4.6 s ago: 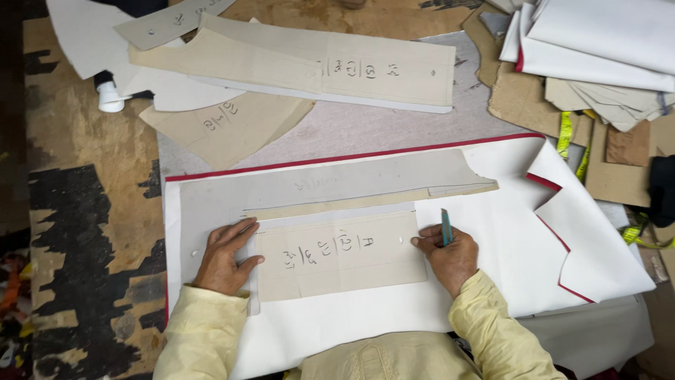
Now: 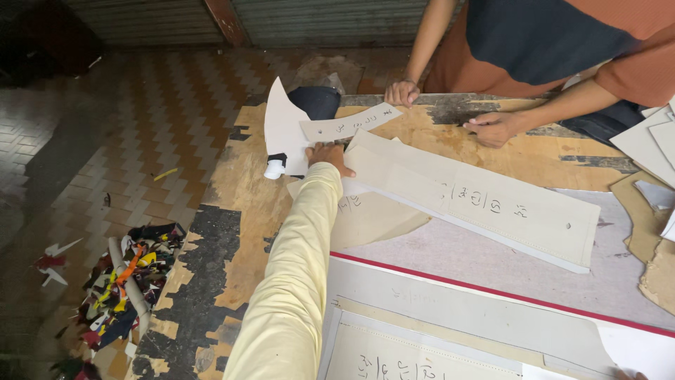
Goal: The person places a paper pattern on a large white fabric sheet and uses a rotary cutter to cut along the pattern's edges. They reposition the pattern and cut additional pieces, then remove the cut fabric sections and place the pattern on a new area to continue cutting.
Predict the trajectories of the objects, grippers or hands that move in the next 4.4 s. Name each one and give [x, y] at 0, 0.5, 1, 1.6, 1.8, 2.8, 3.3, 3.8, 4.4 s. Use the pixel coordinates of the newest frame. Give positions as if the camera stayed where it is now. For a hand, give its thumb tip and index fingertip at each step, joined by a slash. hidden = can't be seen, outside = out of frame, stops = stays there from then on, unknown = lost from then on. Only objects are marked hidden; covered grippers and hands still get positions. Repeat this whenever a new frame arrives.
long curved beige pattern piece: [385, 174] [358, 105] [341, 99] [398, 132] [394, 185] [431, 192] stops
short lettered card strip: [350, 125] [350, 125] [360, 111] [424, 175] [411, 213] stops
left hand: [358, 178]/[345, 143] [327, 122]/[316, 124] [315, 121]/[311, 98] [350, 160]/[360, 122] [356, 174]/[367, 145] outside [301, 369]/[295, 343] [339, 300]/[317, 267] [339, 299]/[320, 266]

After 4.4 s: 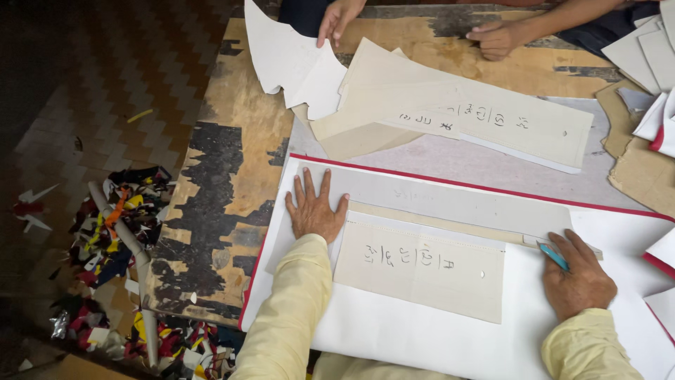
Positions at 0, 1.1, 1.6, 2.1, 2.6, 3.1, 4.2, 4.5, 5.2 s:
teal cutter knife: [553, 255] [551, 255] [552, 256] [495, 227] [396, 195] [395, 194] [331, 169] [313, 188] [312, 192]
left hand: [347, 198]/[328, 170] [349, 197]/[327, 171] [347, 196]/[325, 171] [345, 196]/[322, 170] [342, 196]/[319, 169] [322, 265]/[319, 231] [324, 268]/[330, 221] stops
right hand: [553, 250]/[555, 240] [549, 256]/[553, 238] [548, 251]/[552, 236] [482, 226]/[481, 214] [388, 194]/[389, 186] [387, 198]/[388, 187] [332, 178]/[325, 178] [311, 195]/[303, 200] [316, 200]/[305, 200]

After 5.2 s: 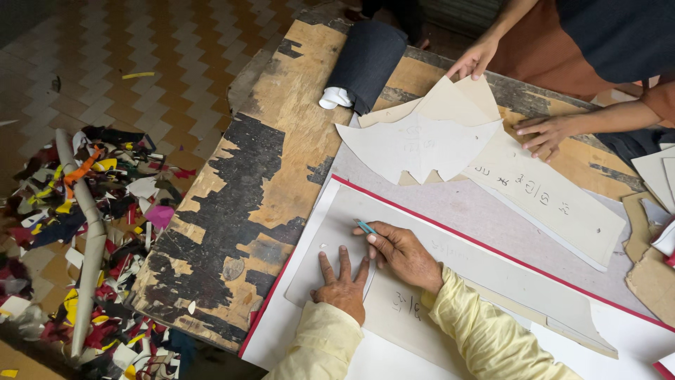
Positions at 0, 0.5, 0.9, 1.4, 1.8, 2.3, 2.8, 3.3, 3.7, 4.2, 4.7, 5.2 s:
teal cutter knife: [366, 228] [326, 236] [324, 230] [322, 224] [320, 220] [328, 189] [383, 191] [305, 230] [308, 246] [306, 248] [298, 244] [302, 233]
white notched paper pattern: [418, 147] [418, 147] [418, 147] [418, 147] [418, 147] [418, 147] [440, 155] stops
left hand: [350, 308]/[366, 257] [361, 306]/[365, 261] [363, 310]/[368, 267] [366, 309]/[362, 280] [362, 310]/[363, 271] [358, 303]/[363, 259] [350, 307]/[365, 256] [354, 306]/[366, 255] [353, 309]/[367, 259] [355, 308]/[368, 260] [351, 307]/[367, 260] [346, 304]/[366, 259]
right hand: [371, 238]/[355, 234] [338, 253]/[311, 247] [313, 272]/[291, 275] [304, 278]/[283, 281] [313, 264]/[295, 260] [329, 227]/[311, 231] [384, 193]/[370, 170] [312, 244]/[300, 236] [311, 251]/[298, 237] [311, 248]/[305, 245] [300, 253]/[298, 243] [308, 247]/[294, 228]

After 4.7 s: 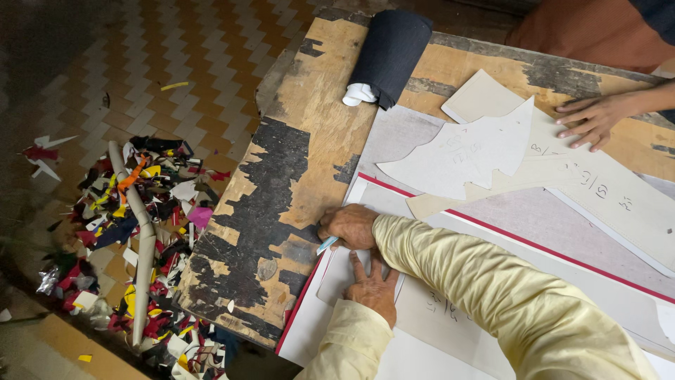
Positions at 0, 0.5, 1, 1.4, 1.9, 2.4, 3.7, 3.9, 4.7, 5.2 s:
teal cutter knife: [327, 244] [331, 233] [346, 213] [357, 198] [370, 180] [395, 129] [510, 294] [538, 336] [653, 353] [599, 297]
left hand: [382, 306]/[397, 258] [377, 303]/[395, 257] [383, 300]/[393, 257] [384, 299]/[392, 258] [382, 302]/[393, 255] [383, 304]/[394, 256] [381, 304]/[401, 259] [376, 289]/[398, 248] [382, 281]/[410, 230] [409, 239]/[395, 210]
right hand: [330, 252]/[327, 242] [336, 246]/[322, 228] [367, 240]/[342, 242] [351, 238]/[336, 242] [364, 217]/[347, 222] [388, 166]/[379, 166] [500, 302]/[505, 272] [523, 340]/[534, 317] [652, 356]/[653, 333] [607, 315]/[603, 301]

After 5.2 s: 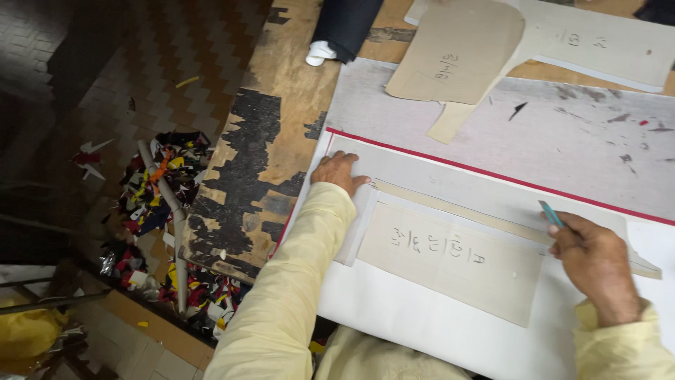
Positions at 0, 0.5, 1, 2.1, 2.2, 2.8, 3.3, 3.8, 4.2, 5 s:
teal cutter knife: [552, 215] [347, 139] [337, 132] [467, 170] [480, 174] [508, 180] [614, 207] outside outside outside
left hand: [368, 181]/[355, 156] [366, 183]/[335, 144] [366, 184]/[340, 142] [370, 179]/[338, 140] [369, 179]/[337, 140] [469, 206]/[478, 184] [472, 207]/[480, 187] [478, 207]/[483, 187] [502, 208]/[490, 189] [617, 258]/[614, 225]
right hand: [557, 231]/[557, 219] [356, 145]/[347, 135] [345, 140]/[340, 131] [479, 181]/[470, 172] [496, 186]/[486, 175] [526, 192]/[516, 179] [631, 222]/[620, 211] outside outside outside

